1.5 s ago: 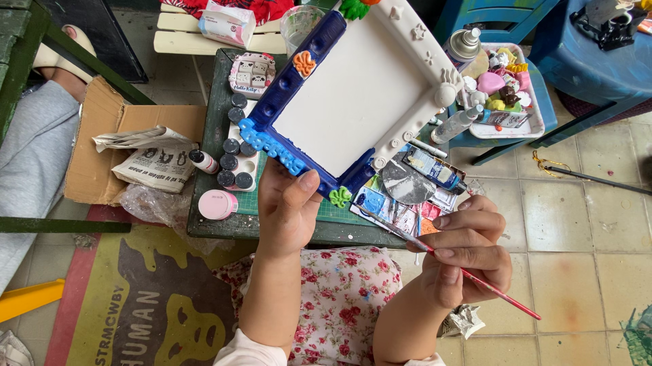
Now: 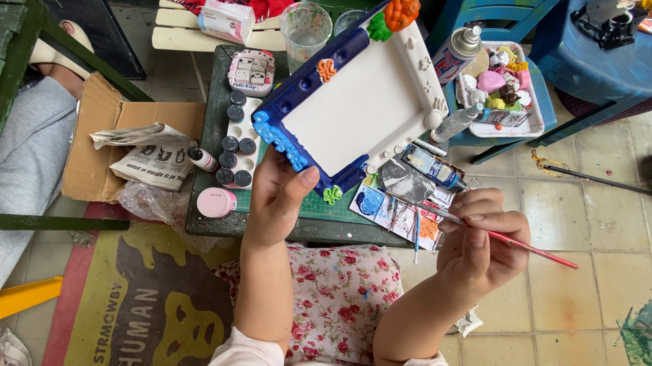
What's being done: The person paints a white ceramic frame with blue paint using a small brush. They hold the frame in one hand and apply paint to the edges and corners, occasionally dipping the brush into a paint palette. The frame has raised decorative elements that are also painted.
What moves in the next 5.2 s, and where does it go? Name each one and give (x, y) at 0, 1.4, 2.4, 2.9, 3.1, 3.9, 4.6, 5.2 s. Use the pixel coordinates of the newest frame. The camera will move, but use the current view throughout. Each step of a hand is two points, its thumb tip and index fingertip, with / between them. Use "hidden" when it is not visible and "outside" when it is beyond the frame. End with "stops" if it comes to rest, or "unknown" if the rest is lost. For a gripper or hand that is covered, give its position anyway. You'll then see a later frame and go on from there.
decorated ceramic picture frame: (349, 100) (363, 113) (367, 122) (369, 123) stops
red-handled paintbrush: (481, 231) (452, 262) (456, 259) (457, 260) (456, 259) stops
left hand: (311, 172)/(307, 124) (317, 177)/(319, 131) (328, 183)/(329, 135) stops
right hand: (477, 224)/(474, 220) (429, 248)/(432, 245) (434, 245)/(438, 242) (434, 249)/(438, 243) (432, 246)/(435, 241) stops

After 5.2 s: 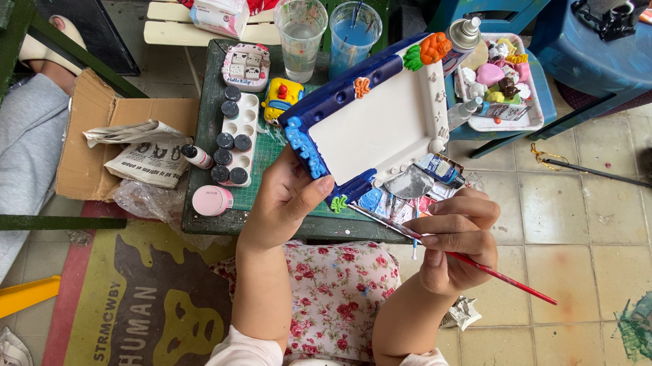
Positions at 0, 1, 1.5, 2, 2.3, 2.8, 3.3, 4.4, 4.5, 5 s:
decorated ceramic picture frame: (366, 123) (367, 125) (370, 126) (369, 127) (368, 127) (372, 128) (373, 129) (376, 131) stops
red-handled paintbrush: (452, 254) (452, 254) (456, 255) (456, 254) (458, 256) (461, 255) (462, 254) (466, 252) stops
right hand: (427, 243)/(430, 240) (426, 239)/(431, 238) (430, 242)/(435, 240) (429, 241)/(432, 238) (431, 243)/(433, 239) (436, 240)/(439, 238) (437, 241)/(442, 240) (441, 241)/(444, 238) (438, 240)/(443, 237) (435, 237)/(437, 233)

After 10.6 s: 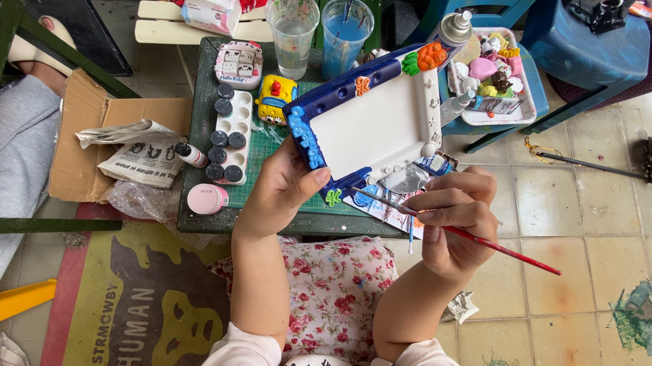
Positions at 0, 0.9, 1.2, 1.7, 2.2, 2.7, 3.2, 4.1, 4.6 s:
decorated ceramic picture frame: (364, 123) (329, 66) (314, 80) (310, 103) (309, 106) (319, 108) (342, 123) (294, 132) (299, 156)
red-handled paintbrush: (455, 231) (510, 166) (504, 182) (397, 190) (395, 187) (409, 138) (436, 110) (487, 204) (398, 217)
left hand: (323, 173)/(328, 126) (313, 134)/(299, 99) (313, 159)/(287, 115) (321, 179)/(312, 147) (320, 182)/(311, 153) (325, 182)/(314, 178) (317, 171)/(306, 117) (296, 141)/(284, 124) (303, 163)/(291, 149)
right hand: (423, 216)/(428, 215) (511, 165)/(512, 166) (506, 178)/(503, 178) (381, 175)/(385, 185) (356, 175)/(384, 182) (380, 124)/(396, 138) (379, 112)/(420, 113) (494, 193)/(485, 182) (395, 216)/(393, 215)

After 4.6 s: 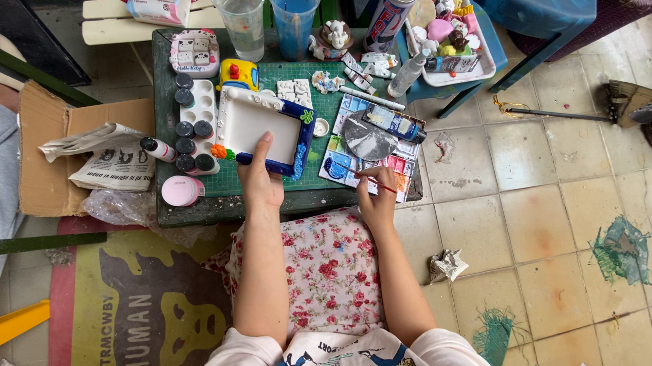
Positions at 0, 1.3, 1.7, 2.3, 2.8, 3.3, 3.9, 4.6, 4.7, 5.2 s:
decorated ceramic picture frame: (263, 132) (254, 102) (232, 101) (232, 121) (232, 122) stops
red-handled paintbrush: (367, 178) (454, 142) (420, 159) (384, 166) (383, 161) stops
left hand: (267, 137)/(255, 127) (257, 113)/(247, 98) (235, 110)/(222, 94) (237, 132)/(218, 115) (236, 132)/(218, 115) (237, 133)/(217, 116) (238, 135)/(219, 117) stops
right hand: (363, 178)/(361, 177) (456, 139)/(459, 139) (418, 161)/(427, 153) (376, 163)/(382, 160) (374, 161)/(380, 155) (372, 160)/(379, 153) (377, 162)/(382, 157) stops

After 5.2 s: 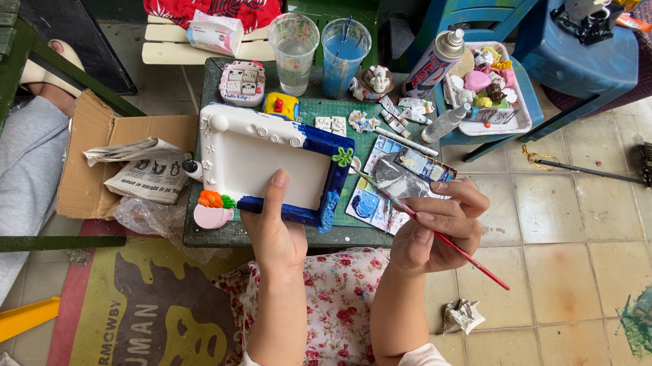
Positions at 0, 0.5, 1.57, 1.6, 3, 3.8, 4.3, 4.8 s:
decorated ceramic picture frame: (275, 166) (275, 167) (274, 165) (274, 165) (271, 163) (288, 162) stops
red-handled paintbrush: (429, 228) (428, 228) (428, 225) (428, 226) (430, 224) (449, 219) (446, 220) (452, 217)
left hand: (279, 178)/(263, 158) (280, 178)/(262, 157) (280, 177)/(260, 156) (280, 177)/(260, 156) (280, 171)/(256, 152) (289, 172)/(276, 149) stops
right hand: (421, 226)/(427, 218) (420, 227)/(424, 217) (420, 224)/(424, 217) (420, 224)/(423, 217) (415, 219)/(419, 212) (446, 220)/(451, 212) (440, 221)/(444, 213) (448, 215)/(450, 208)

